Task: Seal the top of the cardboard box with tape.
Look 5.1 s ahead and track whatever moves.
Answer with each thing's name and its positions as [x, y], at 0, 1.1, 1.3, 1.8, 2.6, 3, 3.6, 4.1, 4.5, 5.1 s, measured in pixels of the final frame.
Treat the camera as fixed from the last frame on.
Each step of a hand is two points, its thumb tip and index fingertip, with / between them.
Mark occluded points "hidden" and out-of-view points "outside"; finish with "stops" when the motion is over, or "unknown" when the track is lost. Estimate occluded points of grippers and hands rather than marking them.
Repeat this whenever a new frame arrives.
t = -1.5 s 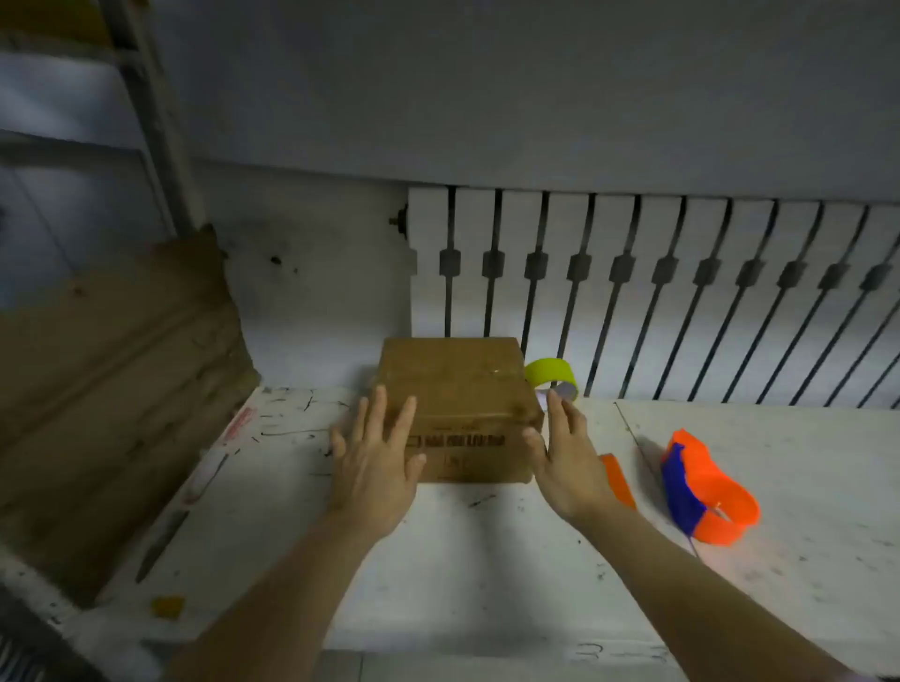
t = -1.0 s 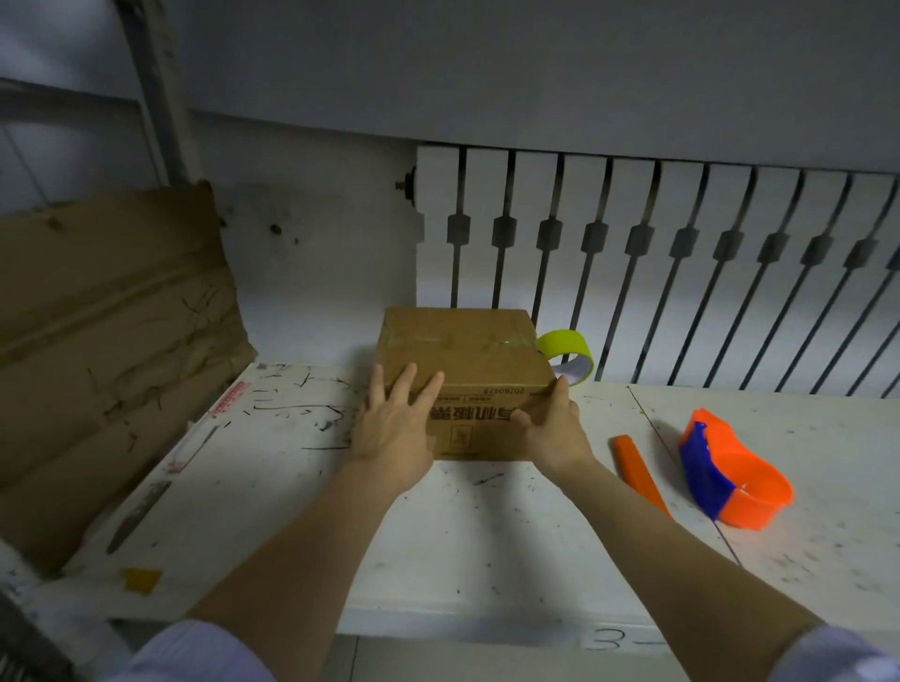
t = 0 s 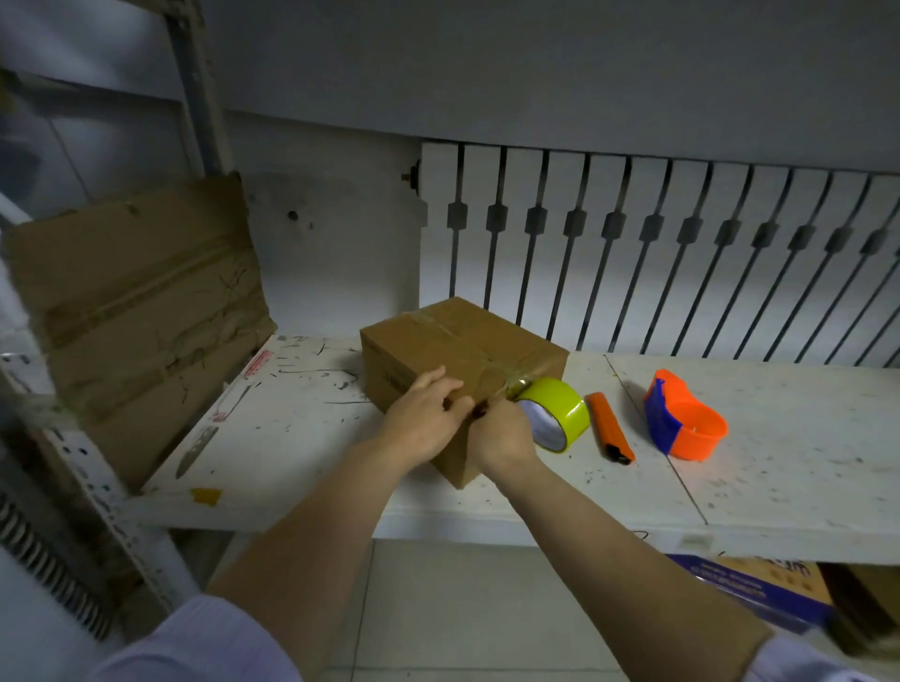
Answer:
brown cardboard box: [457, 377] [502, 379] stops
yellow tape roll: [553, 415] [537, 435] [541, 434] [534, 416] [531, 456] [530, 487] [517, 479] [523, 483] stops
left hand: [469, 397]/[464, 378] [467, 402]/[483, 363] [487, 415]/[516, 347] [473, 409]/[527, 358] [472, 405]/[527, 358] [477, 406]/[531, 362] [527, 436]/[529, 454] [539, 447]/[527, 436] [544, 445]/[525, 434] [533, 438]/[522, 430]
right hand: [482, 415]/[477, 415] [570, 383]/[579, 367] [572, 402]/[573, 406] [537, 414]/[532, 412] [540, 454]/[528, 452] [533, 501]/[528, 505] [539, 482]/[543, 511] [520, 390]/[524, 357] [627, 404]/[633, 385] [615, 430]/[606, 425]

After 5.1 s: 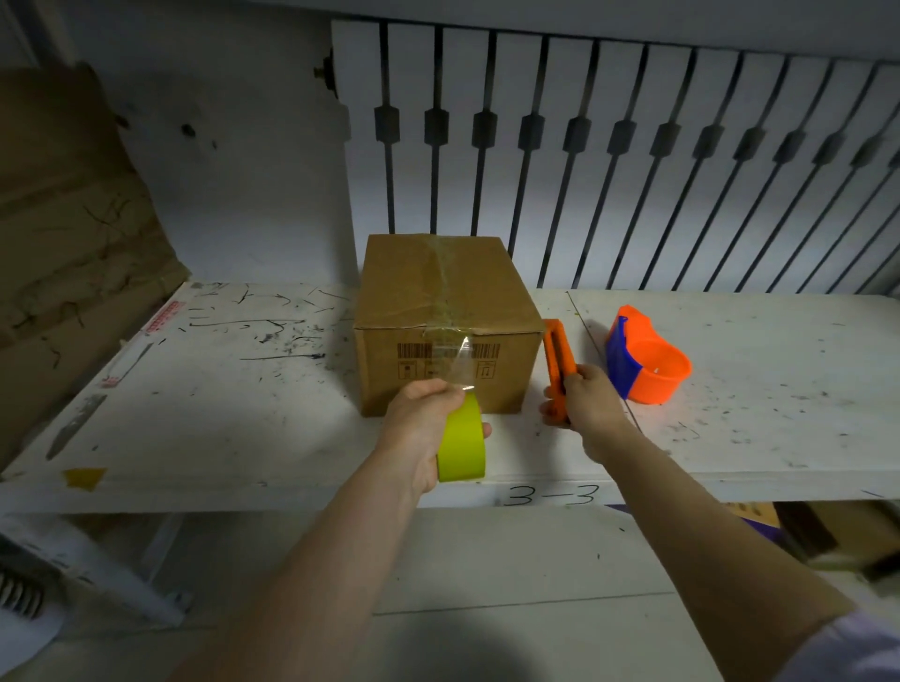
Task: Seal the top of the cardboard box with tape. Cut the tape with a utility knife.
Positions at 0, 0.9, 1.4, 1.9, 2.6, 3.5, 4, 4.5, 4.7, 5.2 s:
yellow tape roll: [460, 437] [459, 440] [461, 448] [462, 447] [462, 448] [454, 470] [531, 456] [436, 437] [426, 441] [386, 428]
orange utility knife: [560, 368] [549, 362] [528, 370] [505, 374] [504, 385] [580, 363] [608, 401] [560, 405] [542, 414] [510, 410]
left hand: [468, 392]/[456, 383] [453, 388]/[454, 389] [456, 397]/[451, 402] [449, 391]/[444, 396] [449, 390]/[445, 394] [444, 405]/[440, 410] [519, 406]/[519, 396] [481, 434]/[490, 417] [469, 437]/[476, 426] [444, 426]/[452, 406]
right hand: [566, 376]/[557, 371] [561, 365]/[560, 348] [536, 359]/[541, 340] [518, 360]/[516, 342] [517, 368]/[519, 353] [584, 353]/[585, 332] [632, 429]/[632, 408] [570, 445]/[578, 406] [542, 442]/[541, 413] [487, 437]/[511, 416]

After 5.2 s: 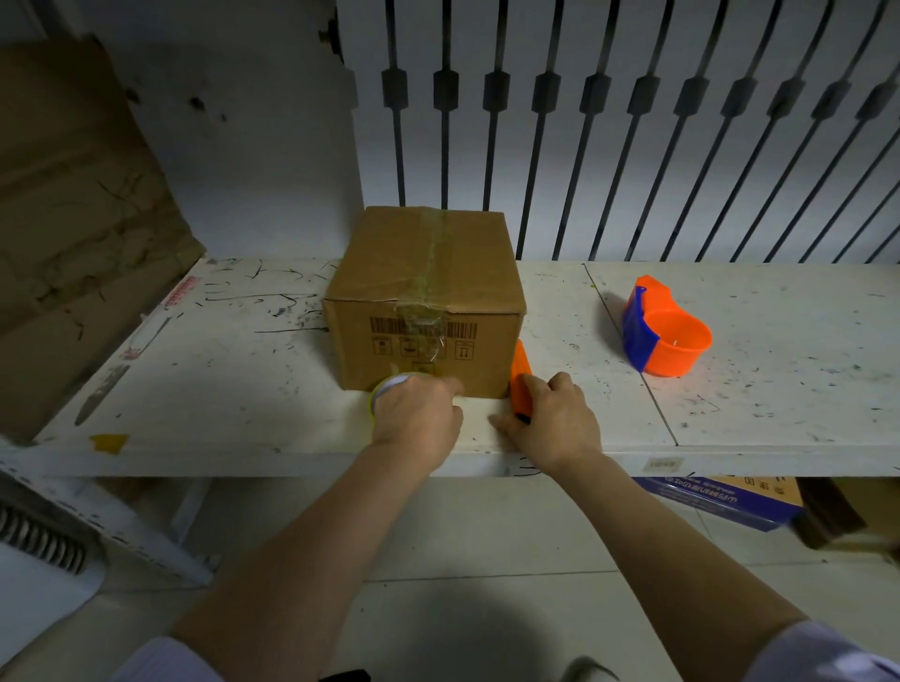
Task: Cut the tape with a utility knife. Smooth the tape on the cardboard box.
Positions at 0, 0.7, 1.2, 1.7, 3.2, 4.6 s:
brown cardboard box: [427, 298] [427, 298] [427, 298] [427, 298] [427, 298] [408, 286]
yellow tape roll: [395, 398] [409, 414] stops
orange utility knife: [520, 380] [473, 390] stops
left hand: [453, 396]/[462, 377] [412, 292]/[421, 266] [437, 299]/[427, 266] [427, 328]/[427, 268] [436, 287]/[426, 269] [364, 301]/[381, 261]
right hand: [497, 408]/[523, 387] [472, 297]/[457, 269] [435, 306]/[460, 281] [440, 343]/[461, 279] [431, 296]/[461, 285] [454, 308]/[438, 263]

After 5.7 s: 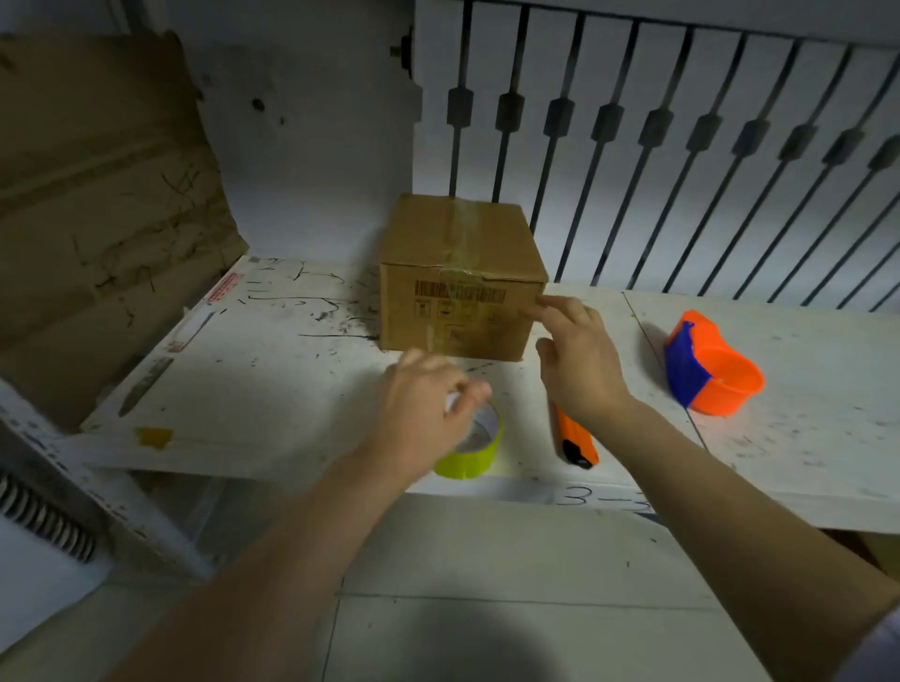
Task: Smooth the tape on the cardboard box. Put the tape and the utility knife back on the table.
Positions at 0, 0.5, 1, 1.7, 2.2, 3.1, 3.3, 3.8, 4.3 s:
yellow tape roll: [470, 440] [465, 424] [463, 426] [497, 467] [517, 488] [501, 514] [504, 515] [480, 492] [498, 501]
left hand: [488, 384]/[478, 392] [486, 447]/[490, 432] [475, 447]/[481, 427] [486, 480]/[485, 438] [500, 480]/[521, 396] [531, 486]/[516, 449] [512, 481]/[511, 444] [479, 412]/[491, 419] [486, 400]/[497, 414]
right hand: [552, 343]/[524, 305] [534, 435]/[525, 397] [511, 426]/[495, 411] [523, 421]/[519, 426] [562, 421]/[543, 434] [539, 445]/[527, 440] [521, 445]/[518, 452] [536, 453]/[496, 387] [535, 438]/[506, 437]

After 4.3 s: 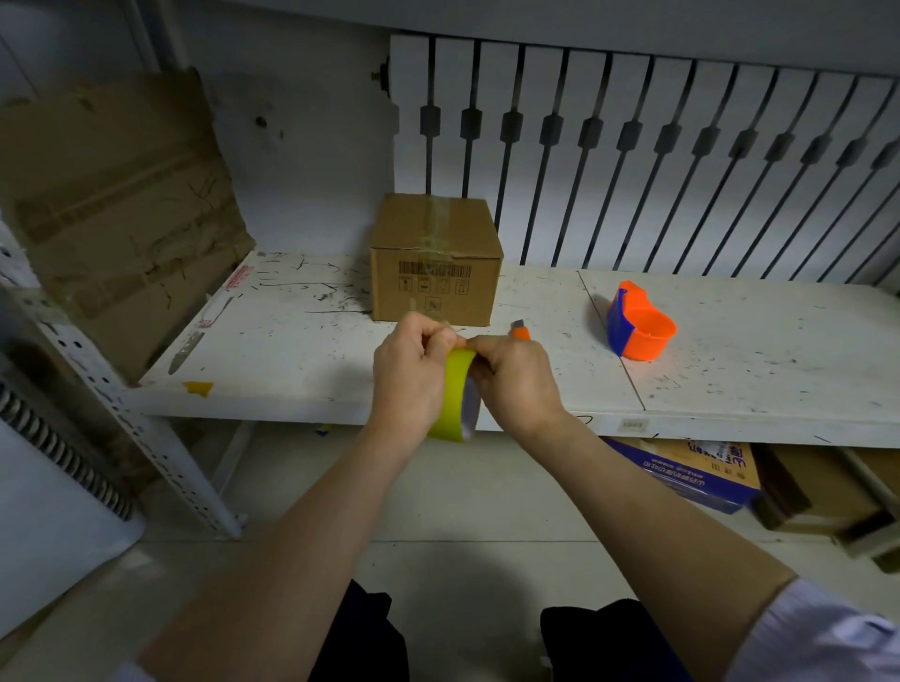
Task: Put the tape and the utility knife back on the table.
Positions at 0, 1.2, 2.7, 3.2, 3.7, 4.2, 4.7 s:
yellow tape roll: [456, 395] [475, 392] [470, 397] [483, 406] [485, 391] [522, 359] [659, 311]
left hand: [445, 326]/[452, 335] [430, 308]/[424, 296] [460, 329]/[464, 331] [473, 351]/[471, 347] [503, 362]/[467, 333] [523, 345]/[492, 328] [588, 329]/[594, 326]
right hand: [482, 357]/[463, 360] [468, 322]/[470, 334] [471, 339]/[491, 291] [479, 343]/[476, 344] [488, 337]/[483, 344] [519, 364]/[523, 367] [664, 327]/[656, 302]

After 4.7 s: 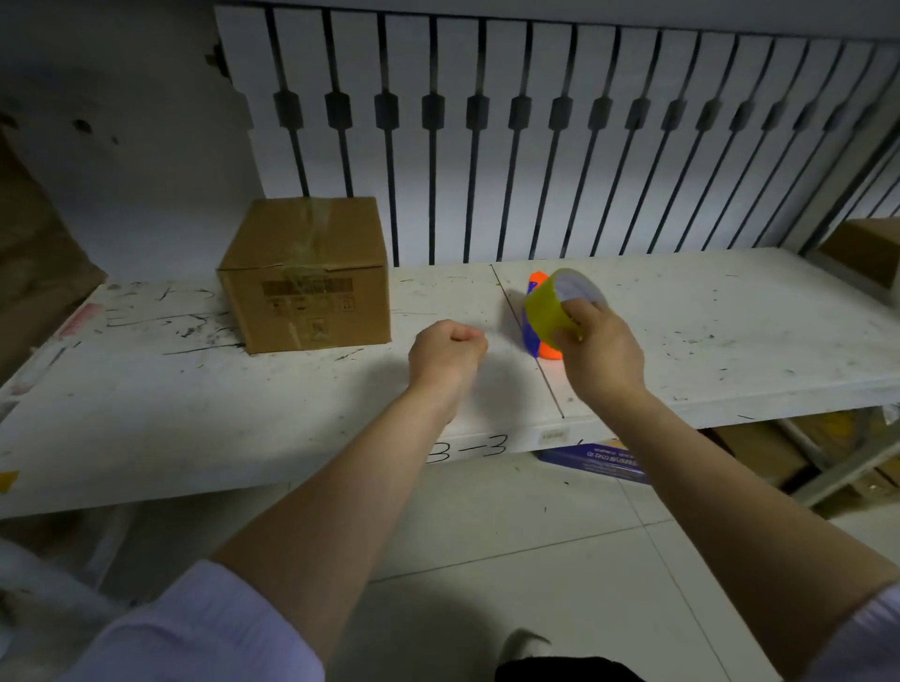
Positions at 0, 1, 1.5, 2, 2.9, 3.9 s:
yellow tape roll: [562, 308] [609, 338] [615, 343] stops
orange utility knife: [349, 450] [349, 450] [376, 355] [315, 397] [358, 440] [439, 316]
left hand: [482, 340]/[488, 337] [490, 336]/[496, 339] [381, 367]/[389, 365] [347, 396]/[355, 396] [382, 424]/[395, 427] [414, 362]/[420, 363]
right hand: [567, 327]/[557, 298] [625, 346]/[618, 322] [389, 398]/[438, 371] [442, 388]/[431, 388] [465, 395]/[460, 397] [485, 352]/[490, 329]

